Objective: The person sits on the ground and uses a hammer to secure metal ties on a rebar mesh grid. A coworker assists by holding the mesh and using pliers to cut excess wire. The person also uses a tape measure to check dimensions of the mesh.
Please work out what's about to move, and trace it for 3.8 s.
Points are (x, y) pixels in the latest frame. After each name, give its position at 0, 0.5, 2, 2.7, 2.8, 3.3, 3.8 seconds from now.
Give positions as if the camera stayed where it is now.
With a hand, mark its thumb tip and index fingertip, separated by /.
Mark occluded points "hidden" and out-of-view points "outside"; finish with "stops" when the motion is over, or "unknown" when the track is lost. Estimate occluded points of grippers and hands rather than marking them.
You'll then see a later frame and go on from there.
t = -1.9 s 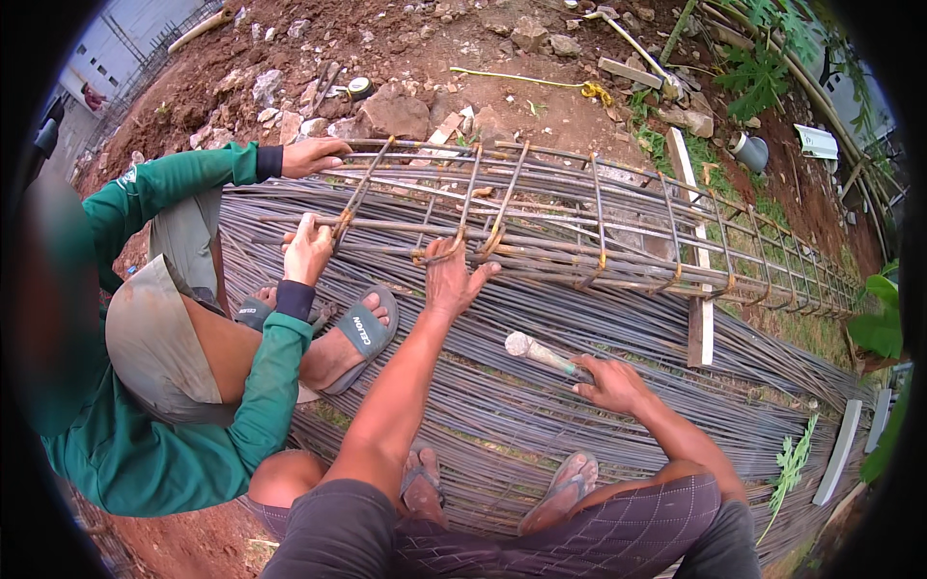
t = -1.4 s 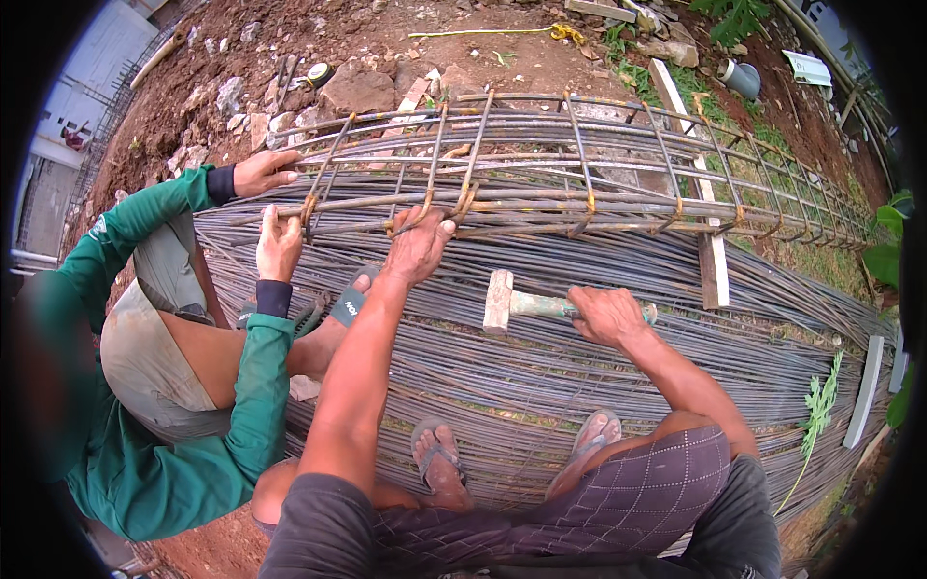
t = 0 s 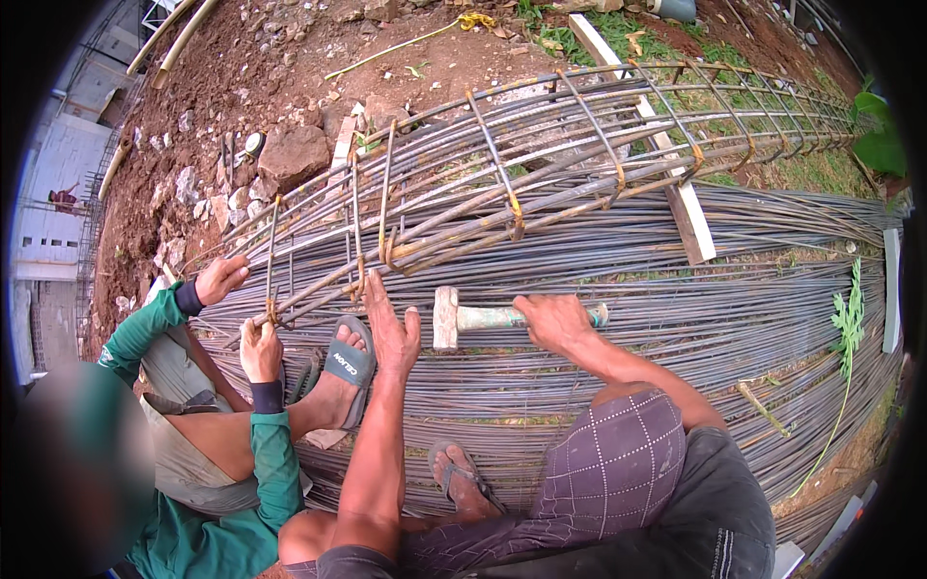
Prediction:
short sledgehammer with teal handle: (482, 317) (483, 332) (590, 343) (511, 288) (500, 291) (594, 279) (601, 329)
long tied rebar cage: (529, 156) (529, 158) (527, 155) (527, 154) (518, 155) (545, 149) (547, 143)
left hand: (403, 307)/(379, 277) (410, 357)/(448, 336) (436, 265)/(427, 249) (432, 257)/(418, 245) (429, 260)/(410, 245) (439, 268)/(457, 215) (436, 231)/(441, 202)
right hand: (533, 318)/(528, 310) (529, 344)/(521, 324) (598, 395)/(603, 381) (546, 329)/(545, 300) (535, 331)/(531, 300) (633, 350)/(630, 302) (624, 415)/(628, 385)

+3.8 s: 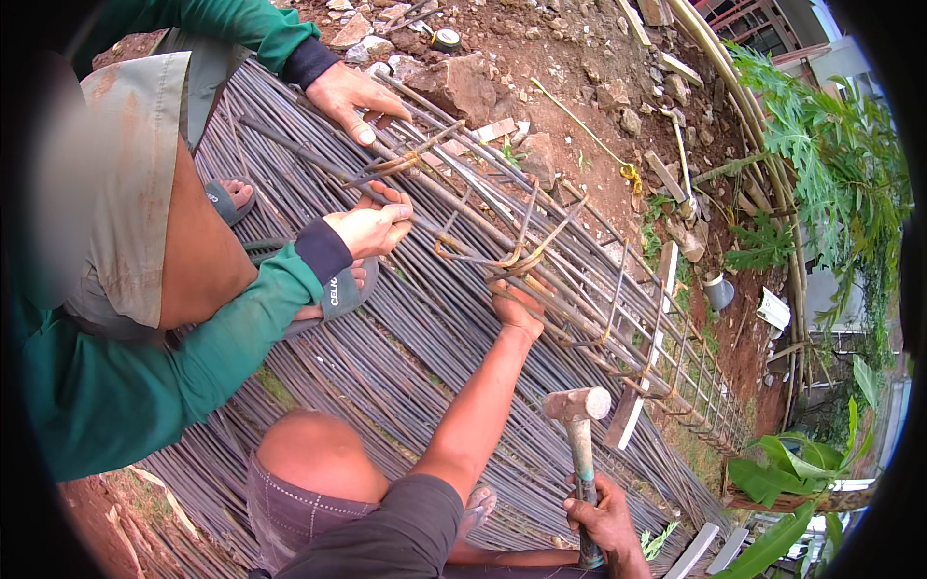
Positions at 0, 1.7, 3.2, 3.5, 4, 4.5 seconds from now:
short sledgehammer with teal handle: (581, 446) (514, 330) (521, 337) (461, 351) (446, 331) (499, 327)
left hand: (499, 274)/(526, 264) (506, 289)/(529, 290) (521, 289)/(541, 297) (517, 292)/(538, 290) (516, 289)/(535, 293) (518, 283)/(536, 290)
right hand: (564, 506)/(567, 489) (582, 345)/(578, 338) (583, 363)/(586, 351) (513, 399)/(528, 375) (524, 363)/(533, 359) (539, 381)/(559, 363)

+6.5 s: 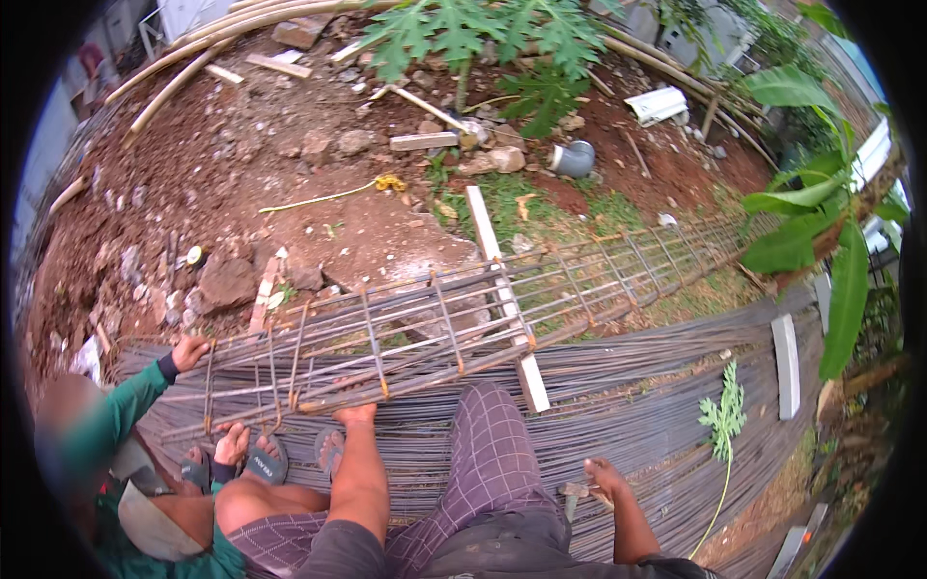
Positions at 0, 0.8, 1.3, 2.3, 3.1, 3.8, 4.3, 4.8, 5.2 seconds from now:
long tied rebar cage: (456, 321) (503, 316) (500, 301) (424, 299) (428, 293) (416, 297) stops
left hand: (322, 395)/(331, 380) (309, 373)/(321, 359) (292, 380)/(308, 365) (257, 366)/(253, 359) (262, 318)/(265, 324) (276, 342)/(264, 321) (271, 326)/(263, 329) (270, 338)/(265, 333) (284, 335)/(272, 325)
right hand: (580, 462)/(588, 458) (618, 325)/(595, 330) (610, 258)/(610, 280) (605, 224)/(600, 240) (606, 226)/(601, 241) (509, 217)/(535, 195) (292, 341)/(304, 335) (292, 349)/(307, 340) (299, 349)/(313, 343)

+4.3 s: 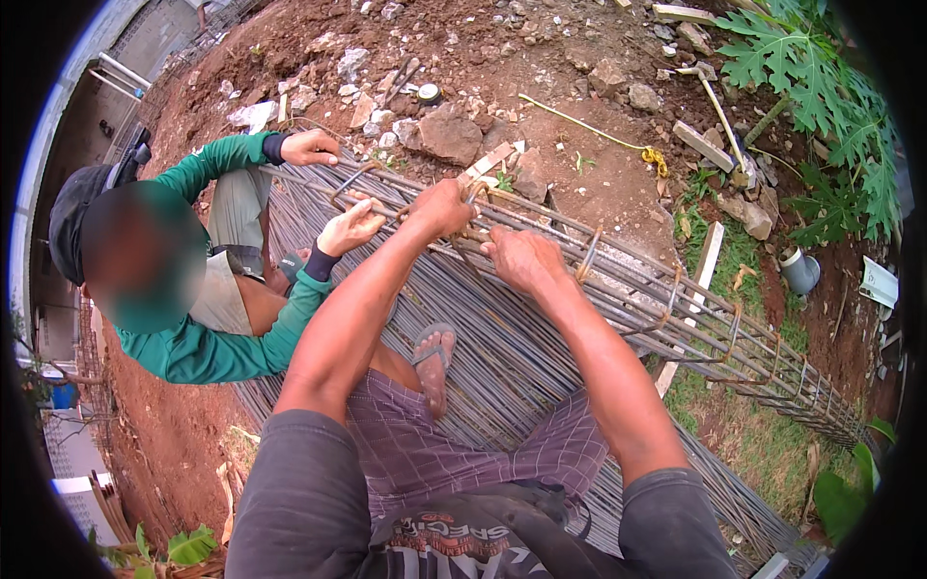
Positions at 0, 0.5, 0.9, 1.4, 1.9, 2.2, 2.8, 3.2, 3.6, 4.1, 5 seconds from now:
long tied rebar cage: (616, 289) (620, 294) (623, 289) (628, 302) (637, 308) (629, 308) (647, 307) (619, 317) (621, 308) (607, 314) (669, 317)
left hand: (472, 213)/(461, 210) (464, 223)/(461, 213) (481, 232)/(472, 211) (479, 260)/(468, 237) (481, 274)/(467, 249) (490, 275)/(462, 254) (493, 226)/(471, 206) (523, 219)/(480, 223) (526, 229)/(489, 226) (523, 225)/(490, 221) (431, 258)/(432, 228)
right hand: (488, 246)/(502, 247) (483, 252)/(500, 252) (487, 255)/(502, 257) (485, 278)/(504, 269) (489, 286)/(503, 285) (500, 297)/(507, 305) (523, 229)/(537, 201) (521, 265)/(524, 239) (525, 262)/(529, 239) (519, 242)/(526, 237) (672, 469)/(687, 469)

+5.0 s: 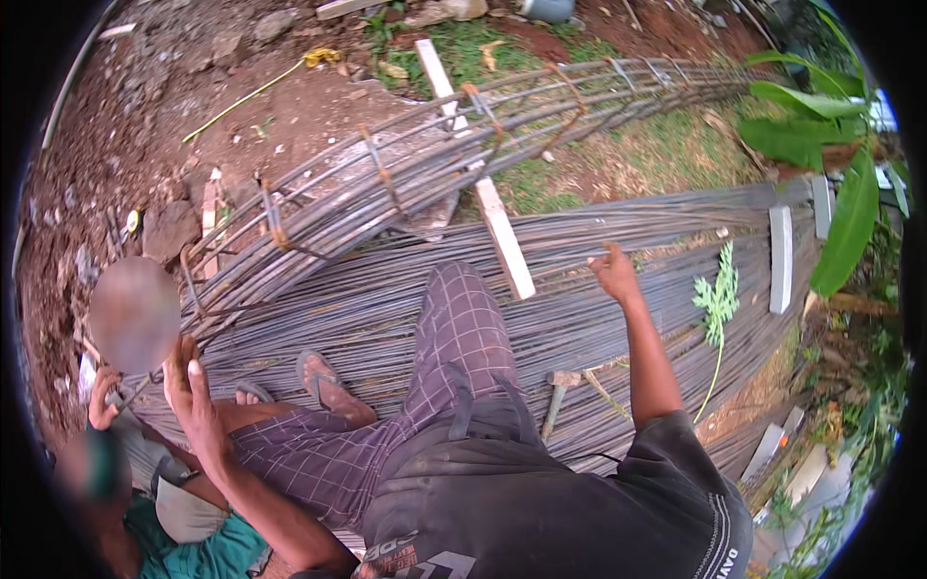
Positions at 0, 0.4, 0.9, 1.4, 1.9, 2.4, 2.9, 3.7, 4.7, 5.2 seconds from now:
short sledgehammer with teal handle: (556, 401) (548, 403) (569, 382) (69, 440) (100, 453) (170, 485) (232, 386) (312, 399) (251, 478) (251, 478)
long tied rebar cage: (435, 159) (435, 159) (360, 180) (394, 154) (406, 160) (379, 172) (355, 189) (361, 183) (384, 161) (386, 165)
left hand: (192, 358)/(181, 331) (295, 387)/(265, 351) (255, 293)/(227, 294) (281, 282)/(246, 274) (334, 290)/(285, 262) (234, 338)/(233, 330) (186, 358)/(181, 346) (199, 322)/(197, 321) (220, 281)/(233, 272) (244, 285)/(260, 278)
right hand: (592, 260)/(607, 246) (542, 379)/(560, 365) (572, 334)/(581, 320) (139, 280)/(109, 236) (172, 270)/(181, 256) (323, 367)/(307, 334) (304, 337)/(314, 313) (366, 360)/(370, 343) (328, 285)/(329, 266) (232, 195)/(243, 181)

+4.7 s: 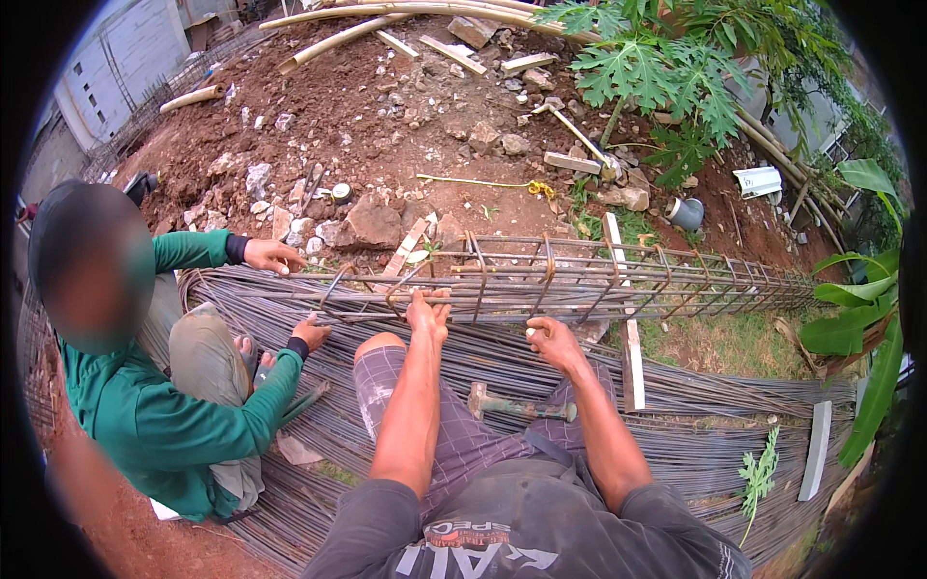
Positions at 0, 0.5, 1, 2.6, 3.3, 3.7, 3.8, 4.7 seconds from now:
left hand: (411, 289)/(426, 291) (444, 302)/(443, 310) (417, 293)/(437, 299) (434, 307)/(440, 312) (388, 287)/(386, 291) (383, 276)/(384, 282) (381, 276)/(382, 282) (370, 269)/(381, 269)
right hand: (527, 332)/(527, 323) (523, 229)/(526, 227) (578, 310)/(581, 308) (444, 305)/(435, 305) (442, 291)/(440, 297) (435, 277)/(435, 287) (431, 279)/(430, 288) (439, 290)/(436, 269)

